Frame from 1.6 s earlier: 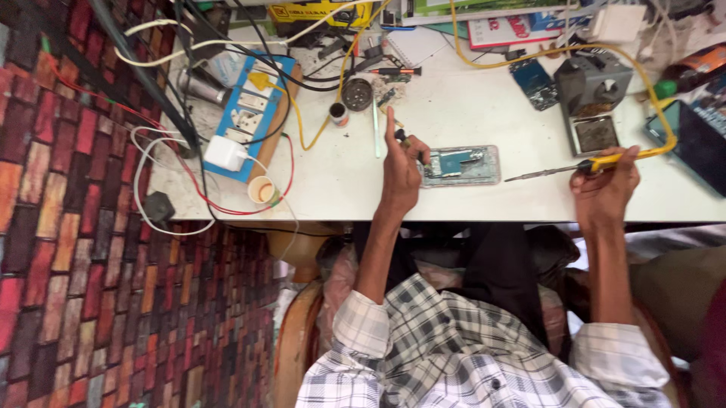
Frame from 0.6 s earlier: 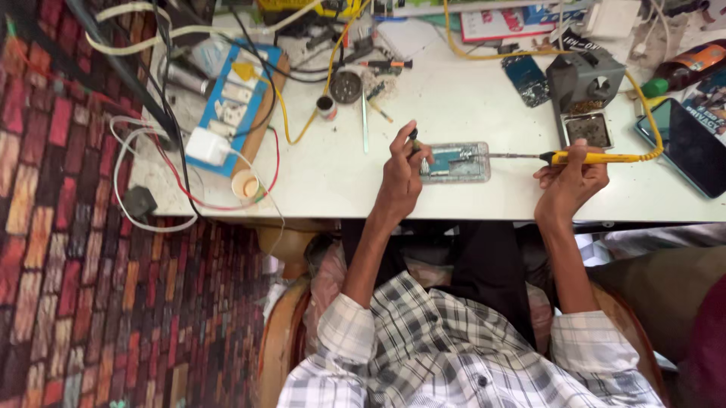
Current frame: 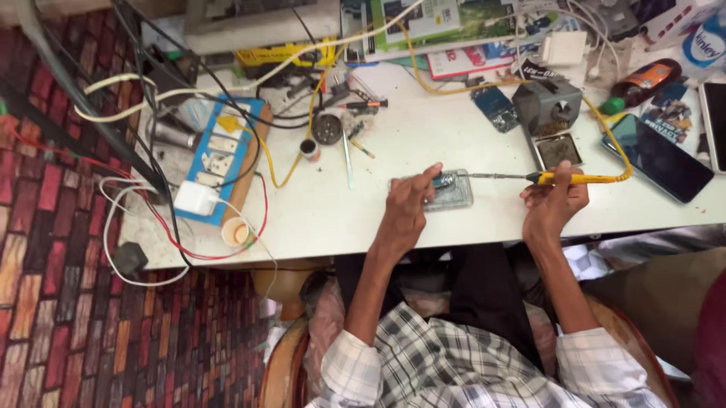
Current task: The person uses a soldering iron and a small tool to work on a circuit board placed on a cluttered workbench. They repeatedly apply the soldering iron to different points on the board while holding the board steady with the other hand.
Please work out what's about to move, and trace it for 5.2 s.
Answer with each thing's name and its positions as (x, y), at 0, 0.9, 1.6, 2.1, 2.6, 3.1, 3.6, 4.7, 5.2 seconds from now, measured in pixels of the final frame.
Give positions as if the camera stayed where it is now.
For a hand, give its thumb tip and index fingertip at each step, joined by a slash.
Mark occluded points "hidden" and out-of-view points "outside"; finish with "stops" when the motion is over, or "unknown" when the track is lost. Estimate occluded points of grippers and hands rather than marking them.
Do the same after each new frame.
small black and green screwdriver: (434, 180) (408, 179) (400, 179) (400, 179) (401, 178) (403, 162) (423, 154) (431, 155) (440, 163)
left hand: (420, 195)/(440, 163) (416, 184)/(403, 159) (409, 183)/(391, 158) (409, 185)/(392, 162) (411, 185)/(394, 163) (417, 169)/(394, 141) (435, 158)/(411, 128) (442, 163)/(424, 133) (451, 173)/(441, 139)

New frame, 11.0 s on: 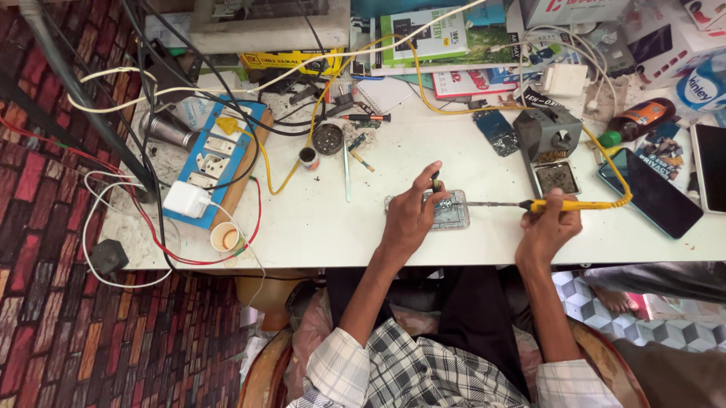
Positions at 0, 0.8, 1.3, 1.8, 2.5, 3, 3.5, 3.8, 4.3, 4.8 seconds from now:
small black and green screwdriver: (437, 186) (425, 184) stops
left hand: (437, 194)/(437, 163) (436, 195)/(422, 161) (433, 191)/(417, 157) (434, 192)/(419, 158) stops
right hand: (556, 191)/(550, 202) (546, 196)/(538, 199) (543, 196)/(537, 199) (538, 196)/(531, 198) (538, 194)/(531, 198) (538, 195)/(532, 199) (539, 196)/(531, 200) (539, 196)/(531, 199) (542, 193)/(533, 198) (544, 194)/(535, 198)

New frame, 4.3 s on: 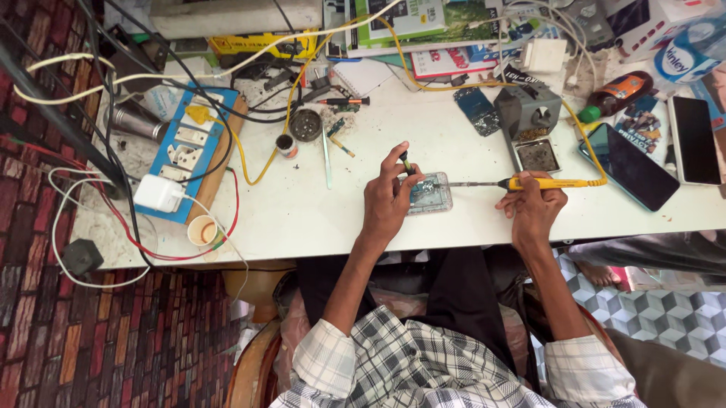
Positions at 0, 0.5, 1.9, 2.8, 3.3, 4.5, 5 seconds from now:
yellow soldering iron: (518, 184) (520, 184) (525, 183) (531, 188) (547, 184) (529, 185) (527, 208)
small black and green screwdriver: (408, 168) (409, 167) (301, 126) (301, 122) (413, 170) (438, 168) (435, 190)
small round metal tin: (305, 125) (305, 125) (308, 117) (316, 117) (430, 160) (457, 166) (448, 164)
left hand: (418, 176)/(402, 143) (420, 176)/(404, 144) (325, 125)/(290, 127) (332, 114)/(311, 132) (428, 183)/(413, 144) (456, 190)/(447, 148) (433, 188)/(436, 145)
right hand: (525, 173)/(517, 178) (527, 174)/(519, 178) (531, 174)/(525, 180) (538, 177)/(533, 183) (561, 178)/(550, 176) (531, 182)/(528, 175) (529, 200)/(527, 196)

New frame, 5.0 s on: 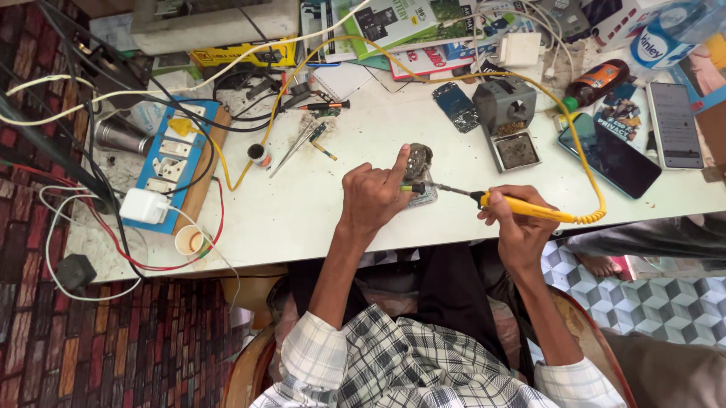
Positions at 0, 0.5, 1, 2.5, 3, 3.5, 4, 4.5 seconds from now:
yellow soldering iron: (495, 201) (512, 205) (486, 215) (476, 222) (496, 199) (492, 191) (502, 177) (506, 176)
small black and green screwdriver: (408, 188) (406, 203) (392, 207) (389, 229) (314, 188) (343, 196) (374, 187) (359, 173)
small round metal tin: (416, 162) (418, 166) (410, 174) (402, 191) (326, 179) (315, 176) stops
left hand: (407, 186)/(405, 144) (418, 181)/(406, 150) (420, 193)/(390, 160) (408, 210)/(383, 180) (345, 184)/(312, 175) (382, 214)/(343, 184) (391, 209)/(372, 173) (373, 168)/(377, 168)
right hand: (496, 193)/(494, 190) (512, 199)/(515, 191) (485, 207)/(486, 199) (481, 215)/(480, 209) (506, 189)/(499, 189) (502, 186)/(493, 187) (514, 175)/(503, 174) (521, 172)/(505, 170)

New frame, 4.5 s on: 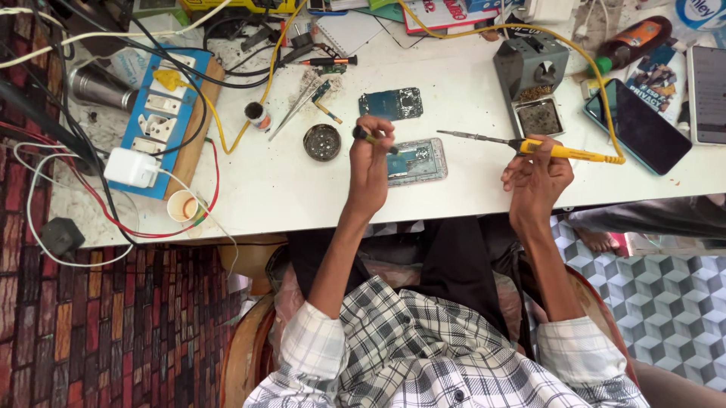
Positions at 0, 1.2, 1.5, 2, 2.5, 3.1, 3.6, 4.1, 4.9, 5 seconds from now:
yellow soldering iron: (531, 147) (525, 155) (522, 155) stops
left hand: (389, 133)/(392, 134) (389, 130)/(395, 127) (367, 129)/(379, 130) (369, 130)/(383, 134) (374, 130)/(386, 135) (377, 130)/(386, 138) (380, 130)/(390, 133) (378, 135)/(344, 107) (385, 133)/(371, 113) (384, 134)/(370, 112)
right hand: (549, 143)/(530, 141) (539, 140)/(528, 149) (536, 140)/(526, 149) (534, 142)/(524, 150) (537, 141)/(527, 150) (535, 140)/(523, 150) (530, 143)/(524, 152) stops

